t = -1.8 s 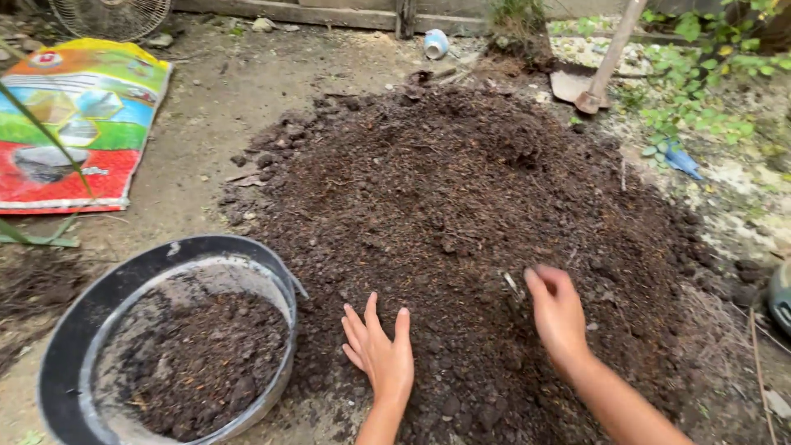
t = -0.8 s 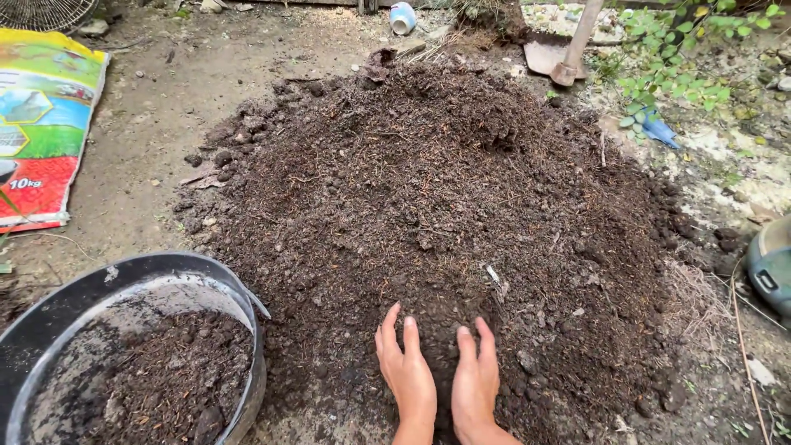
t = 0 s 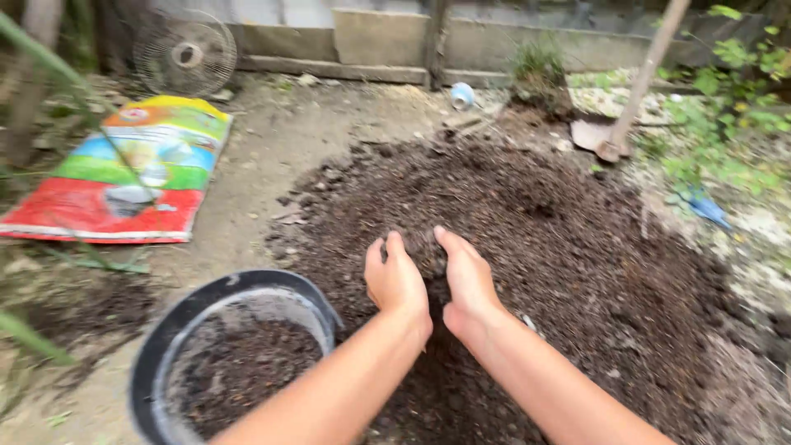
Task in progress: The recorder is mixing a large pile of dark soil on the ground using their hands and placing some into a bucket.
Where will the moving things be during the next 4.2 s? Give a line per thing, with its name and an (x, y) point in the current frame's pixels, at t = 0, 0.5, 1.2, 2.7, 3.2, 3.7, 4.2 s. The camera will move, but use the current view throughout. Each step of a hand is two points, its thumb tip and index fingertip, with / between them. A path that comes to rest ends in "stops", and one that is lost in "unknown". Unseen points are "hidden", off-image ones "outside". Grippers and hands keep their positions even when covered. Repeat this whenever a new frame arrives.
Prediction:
handful of dark soil: (423, 255) (240, 320) (245, 310) hidden hidden hidden hidden
left hand: (393, 234)/(382, 238) (214, 290)/(234, 285) (230, 329)/(232, 313) (258, 325)/(254, 328) (234, 300)/(232, 309) (218, 309)/(218, 317) (218, 303)/(216, 313)
right hand: (442, 232)/(432, 229) (251, 305)/(257, 286) (258, 320)/(259, 308) (265, 340)/(263, 328) (280, 329)/(284, 320) (254, 321)/(261, 324) (244, 312)/(244, 317)

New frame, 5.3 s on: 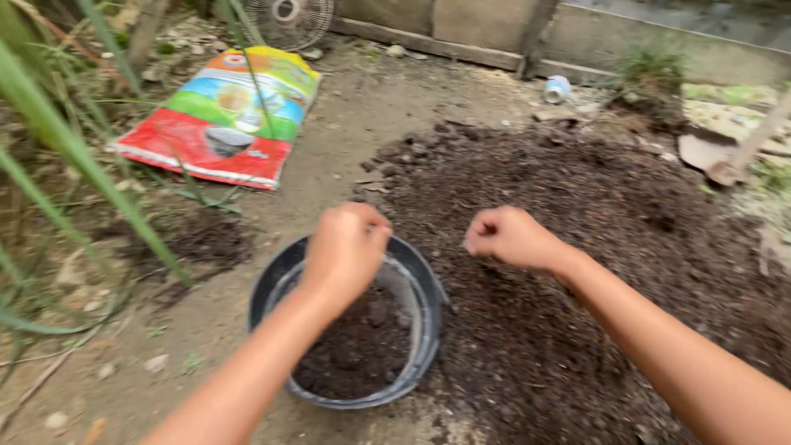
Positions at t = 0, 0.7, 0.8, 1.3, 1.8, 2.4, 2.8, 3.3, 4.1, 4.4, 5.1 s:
white plastic scrap: (638, 340) (638, 340) (639, 339) (646, 337) (663, 364) (685, 401) (685, 401) (685, 401) (685, 401) (685, 401) (720, 407)
left hand: (385, 229)/(383, 227) (510, 331)/(507, 332) (510, 334)/(507, 336) (524, 344)/(519, 343) (522, 343)/(517, 344) (524, 347)/(517, 348) (523, 348)/(518, 349) (527, 347)/(521, 349) (535, 328)/(530, 329) (531, 334)/(526, 334) (537, 351)/(531, 351)
right hand: (468, 246)/(476, 248) (619, 309)/(609, 308) (629, 311)/(618, 306) (594, 368)/(618, 341) (677, 297)/(686, 296) (622, 343)/(627, 325) (669, 313)/(673, 303) (601, 280)/(607, 269) (646, 276)/(646, 257) (684, 308)/(679, 296) (645, 401)/(674, 395)

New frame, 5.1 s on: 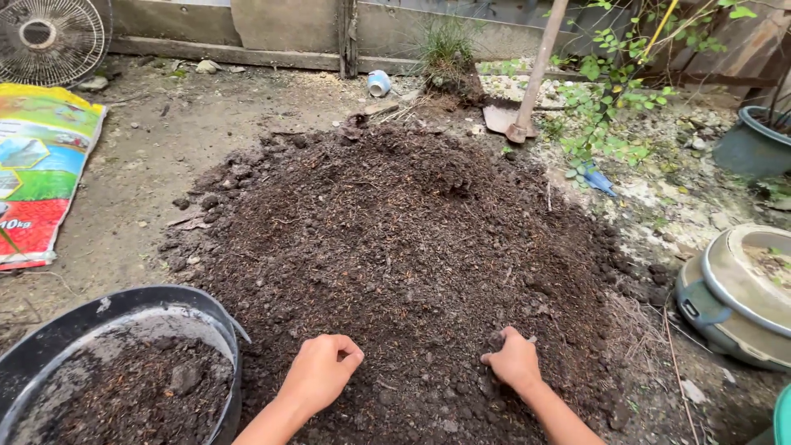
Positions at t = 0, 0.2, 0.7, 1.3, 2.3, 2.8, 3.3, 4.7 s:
white plastic scrap: (531, 340) (479, 345) (496, 321) (514, 296) outside stops
handful of dark soil: hidden hidden hidden hidden hidden (414, 413) (405, 410) (117, 326)
left hand: (358, 356)/(357, 357) (357, 359)/(355, 360) (357, 358)/(357, 359) (353, 356)/(352, 358) (330, 371)/(317, 363) (389, 403)/(352, 377) (380, 397)/(364, 375) (63, 305)/(91, 306)
right hand: (482, 355)/(503, 341) (493, 325)/(488, 323) (543, 334)/(562, 318) (505, 284)/(507, 291) (347, 257)/(352, 269) (435, 379)/(454, 351) (429, 387)/(442, 367) (145, 274)/(127, 283)

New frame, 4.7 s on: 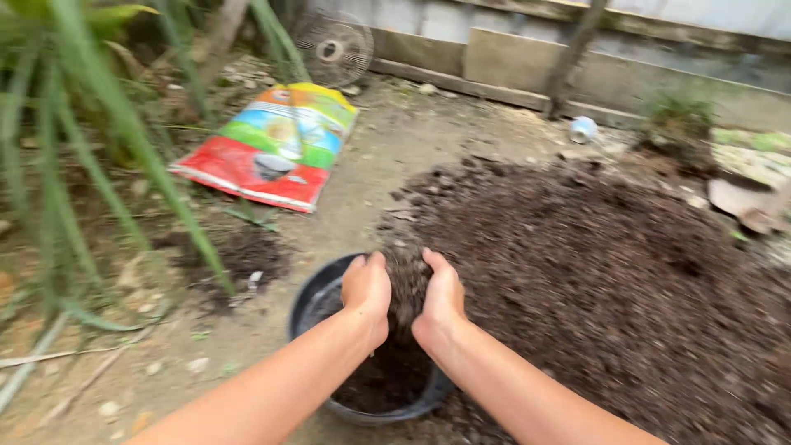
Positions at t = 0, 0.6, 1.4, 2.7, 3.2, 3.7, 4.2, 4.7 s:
handful of dark soil: (405, 282) (378, 335) hidden hidden hidden hidden hidden hidden
left hand: (374, 254)/(380, 261) (358, 367)/(359, 332) (354, 364)/(348, 350) (379, 335)/(380, 326) (369, 322)/(374, 317) (373, 350)/(382, 325) (392, 345)/(390, 334) (394, 320)/(394, 312)
right hand: (427, 250)/(410, 252) (398, 340)/(392, 320) (371, 389)/(375, 353) (386, 328)/(383, 316) (396, 309)/(391, 300) (418, 351)/(410, 344) (414, 318)/(408, 315) (410, 314)/(405, 314)

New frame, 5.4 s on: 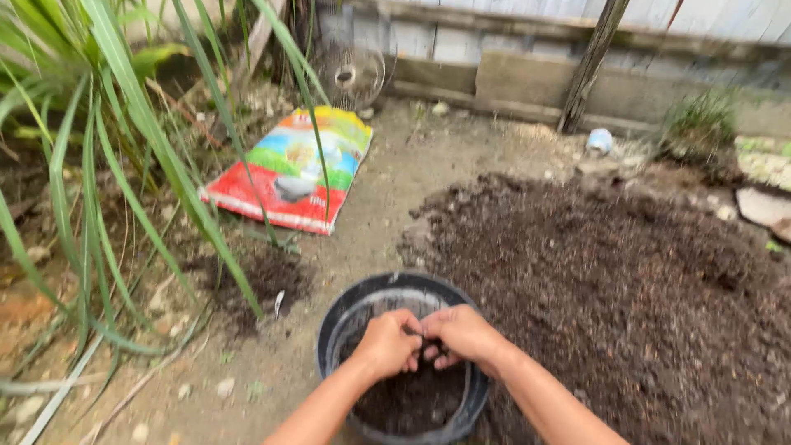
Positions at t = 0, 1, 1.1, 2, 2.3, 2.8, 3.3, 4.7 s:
left hand: (418, 341)/(419, 337) (415, 349)/(412, 343) (413, 345)/(410, 340) (401, 339)/(402, 336) (410, 376)/(411, 358) (546, 371)/(544, 353) outside outside/(534, 415)
right hand: (424, 328)/(415, 337) (421, 336)/(420, 339) (424, 335)/(425, 338) (448, 342)/(441, 341) (388, 238)/(389, 222) (599, 327)/(603, 297) (564, 386)/(560, 346) outside

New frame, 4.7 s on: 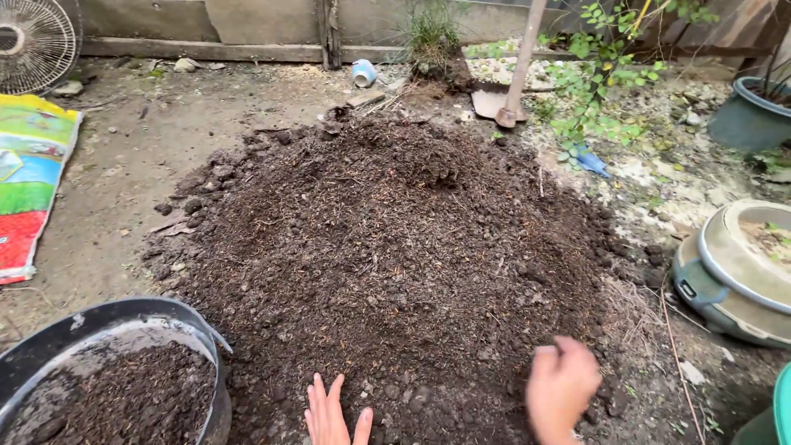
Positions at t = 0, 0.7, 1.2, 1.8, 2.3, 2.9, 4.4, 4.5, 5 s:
handful of dark soil: hidden hidden hidden hidden (407, 405) (414, 380) hidden hidden hidden
left hand: (367, 405)/(336, 376) (364, 406)/(335, 376) (361, 404)/(335, 379) (352, 405)/(335, 380) (370, 409)/(358, 383) (389, 368)/(392, 364) (140, 363)/(142, 358) (174, 354)/(164, 351) (142, 315)/(158, 317)
right hand: (545, 350)/(557, 340) (558, 363)/(582, 349) (441, 379)/(451, 353) (507, 364)/(518, 351) (442, 391)/(441, 367) (431, 369)/(415, 362) (143, 342)/(135, 319) (162, 345)/(149, 324) (139, 360)/(144, 350)

